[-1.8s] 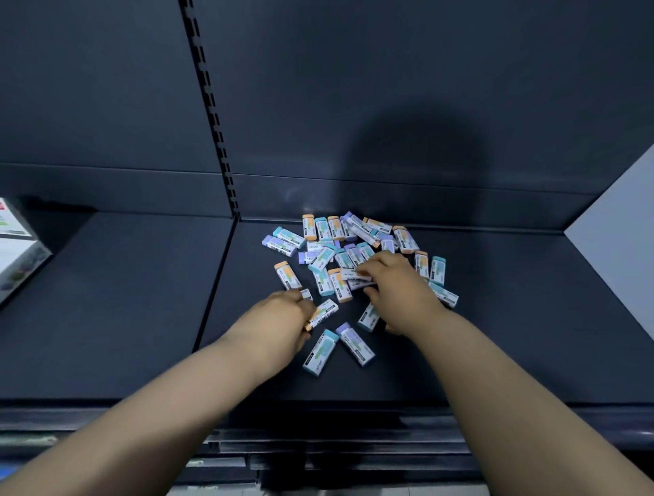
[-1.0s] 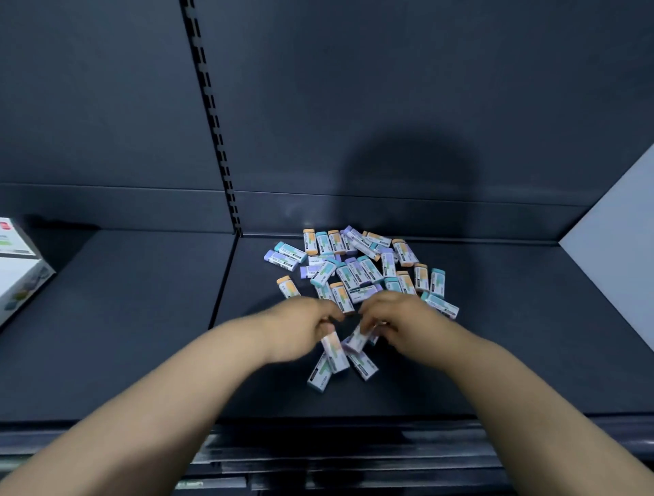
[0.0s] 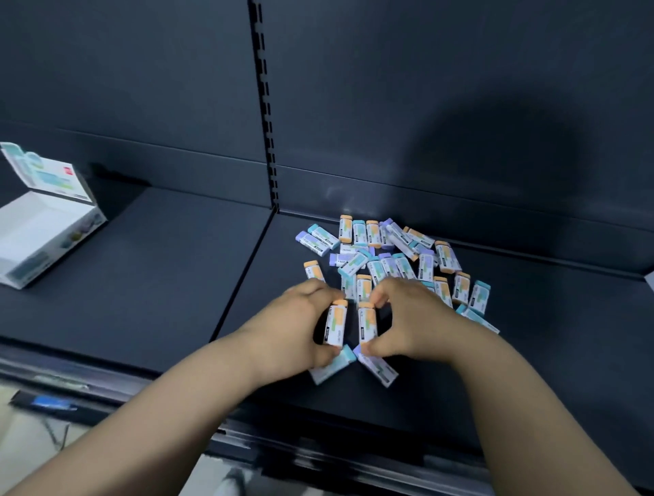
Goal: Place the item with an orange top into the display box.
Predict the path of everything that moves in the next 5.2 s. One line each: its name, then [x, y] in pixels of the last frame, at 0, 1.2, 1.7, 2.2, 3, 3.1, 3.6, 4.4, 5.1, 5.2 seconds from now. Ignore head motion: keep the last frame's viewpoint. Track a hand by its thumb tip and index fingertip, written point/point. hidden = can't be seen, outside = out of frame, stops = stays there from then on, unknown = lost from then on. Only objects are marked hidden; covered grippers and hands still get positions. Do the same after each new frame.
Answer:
orange-topped eraser: [335, 323] [3, 214] [29, 231] [29, 223] [21, 221] stops
orange-topped eraser: [367, 323] [34, 212] [35, 224] stops
orange-topped eraser: [314, 272] [314, 272] [314, 272] [314, 272] [314, 272] [314, 272] [314, 272] [316, 279] [332, 277] [336, 278]
left hand: [342, 349]/[350, 290] [2, 229]/[20, 188] [16, 235]/[29, 223] [15, 225]/[27, 226] [11, 230]/[40, 194] [38, 240]/[67, 201] [252, 323]/[276, 280] [306, 271]/[316, 254] [336, 292]/[336, 242] [337, 297]/[340, 240]
right hand: [356, 348]/[365, 303] [8, 230]/[32, 185] [30, 222]/[33, 223] [6, 228]/[38, 212] [27, 239]/[64, 207] [53, 252]/[93, 217] [301, 353]/[327, 314] [374, 293]/[379, 295] [360, 304]/[364, 267] [360, 306]/[364, 266]

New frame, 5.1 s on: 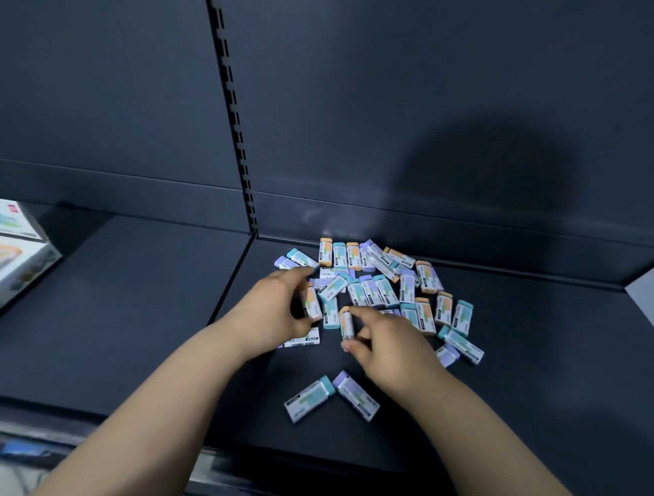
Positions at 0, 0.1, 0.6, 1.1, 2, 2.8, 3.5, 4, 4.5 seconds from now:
orange-topped eraser: [311, 303] [314, 304] [324, 321] [328, 336] [299, 330] [1, 288] outside outside outside
orange-topped eraser: [346, 324] [347, 325] [344, 323] [345, 330] [318, 328] outside outside outside outside
left hand: [315, 319]/[314, 267] [316, 324]/[317, 264] [320, 340]/[337, 287] [334, 355]/[344, 295] [307, 347]/[317, 286] [15, 318]/[45, 272] outside/[13, 231] outside/[20, 247] outside/[16, 243]
right hand: [339, 332]/[343, 292] [339, 333]/[343, 290] [334, 333]/[338, 290] [337, 344]/[339, 295] [314, 348]/[309, 288] [21, 319]/[38, 261] outside [17, 278]/[37, 265] outside/[22, 257]

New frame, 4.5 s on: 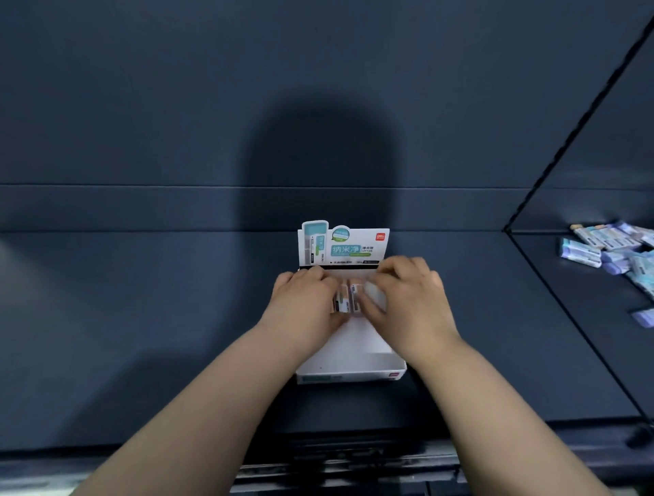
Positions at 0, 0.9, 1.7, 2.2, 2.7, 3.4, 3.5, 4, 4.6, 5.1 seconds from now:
left hand: [353, 304]/[347, 275] outside outside outside outside outside outside outside outside [633, 357]/[613, 295]
right hand: [359, 299]/[369, 288] outside outside outside outside outside outside outside outside outside/[645, 284]

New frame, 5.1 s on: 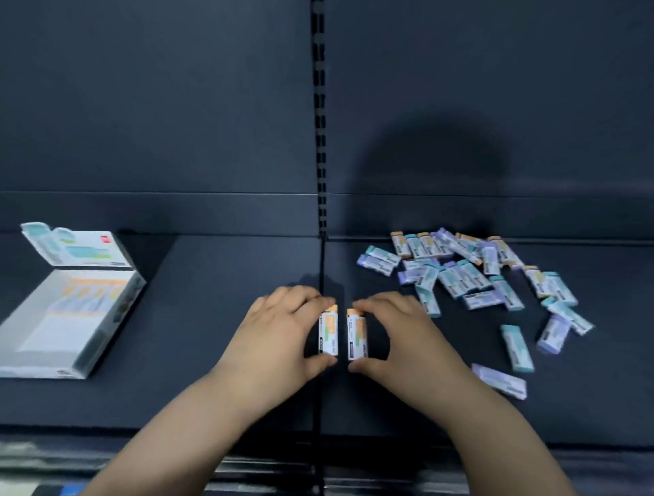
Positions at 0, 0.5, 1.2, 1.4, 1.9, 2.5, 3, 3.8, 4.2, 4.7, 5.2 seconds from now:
orange-topped eraser: [328, 330] [241, 343] [53, 316] [14, 312] [20, 333] hidden hidden hidden [33, 337] stops
orange-topped eraser: [357, 334] [260, 343] [27, 315] outside [100, 298] [107, 295] [112, 298] [79, 302] [71, 294] hidden hidden
left hand: [332, 369]/[331, 304] [249, 372]/[249, 314] [44, 360]/[63, 298] [3, 357]/[27, 293] [22, 339]/[51, 291] [13, 333]/[46, 314] [31, 345]/[54, 320] [23, 350]/[41, 326] [88, 349]/[105, 282] [333, 404]/[338, 325] [403, 340]/[415, 285]
right hand: [342, 360]/[344, 292] [249, 371]/[249, 305] [8, 336]/[34, 272] outside/[3, 264] [95, 305]/[104, 269] [101, 297]/[113, 281] [110, 306]/[114, 284] [79, 300]/[86, 272] [99, 344]/[131, 287] [362, 419]/[387, 342] [473, 340]/[483, 301]

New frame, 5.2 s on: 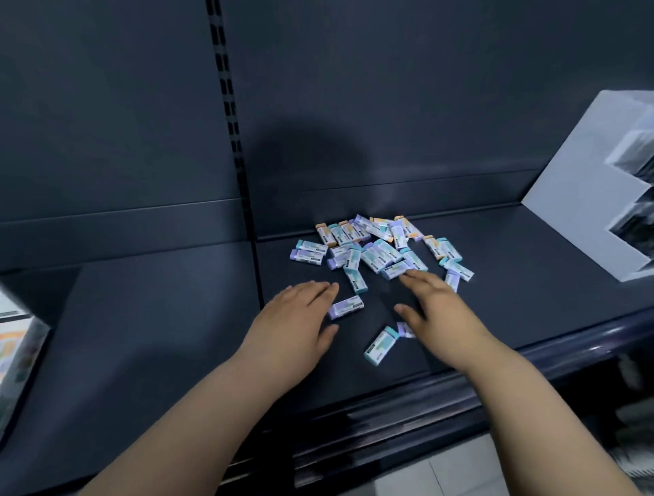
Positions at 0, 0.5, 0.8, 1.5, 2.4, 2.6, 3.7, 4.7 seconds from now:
orange-topped eraser: [434, 248] [434, 248] [433, 246] [420, 252] [389, 274] [398, 279] [352, 292] [208, 360]
orange-topped eraser: [408, 227] [408, 227] [408, 227] [408, 227] [413, 257] [415, 261] [376, 283] [227, 350]
left hand: [341, 315]/[343, 267] [417, 291]/[408, 256] [422, 284]/[406, 254] [439, 266]/[415, 225] [406, 285]/[387, 239] [414, 286]/[396, 242] [372, 304]/[349, 254] [230, 400]/[204, 337]
right hand: [395, 302]/[397, 270] [447, 244]/[441, 222] [430, 257]/[416, 235] [428, 263]/[421, 234] [413, 280]/[388, 236] [411, 285]/[395, 248] [369, 314]/[346, 261] [207, 393]/[211, 312]

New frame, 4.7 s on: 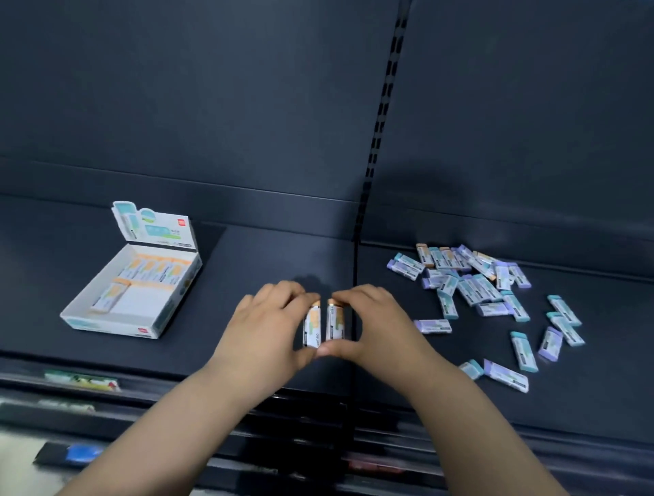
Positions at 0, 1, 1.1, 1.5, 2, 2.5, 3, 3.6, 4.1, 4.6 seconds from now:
orange-topped eraser: [312, 325] [115, 295] [120, 298] [121, 297] [123, 295] [123, 295] [123, 295] hidden hidden hidden
orange-topped eraser: [335, 320] [119, 291] [122, 292] [125, 296] [117, 291] [124, 298] [132, 305] hidden hidden hidden
orange-topped eraser: [482, 267] [482, 267] [482, 267] [482, 267] [482, 267] [482, 267] [482, 267] [482, 267] [478, 260] [495, 284]
left hand: [322, 364]/[313, 306] [118, 305]/[139, 268] [121, 308]/[144, 271] [121, 310]/[138, 274] [120, 301]/[133, 278] [185, 303]/[205, 252] [362, 413]/[372, 349] [381, 352]/[390, 308] [431, 321]/[427, 282] [493, 285]/[488, 280]
right hand: [311, 349]/[325, 287] [104, 302]/[136, 265] [107, 305]/[136, 268] [129, 307]/[140, 274] [120, 301]/[137, 275] [184, 313]/[213, 271] [389, 396]/[416, 335] [478, 309]/[485, 282] [479, 257]/[478, 253] [508, 281]/[514, 268]

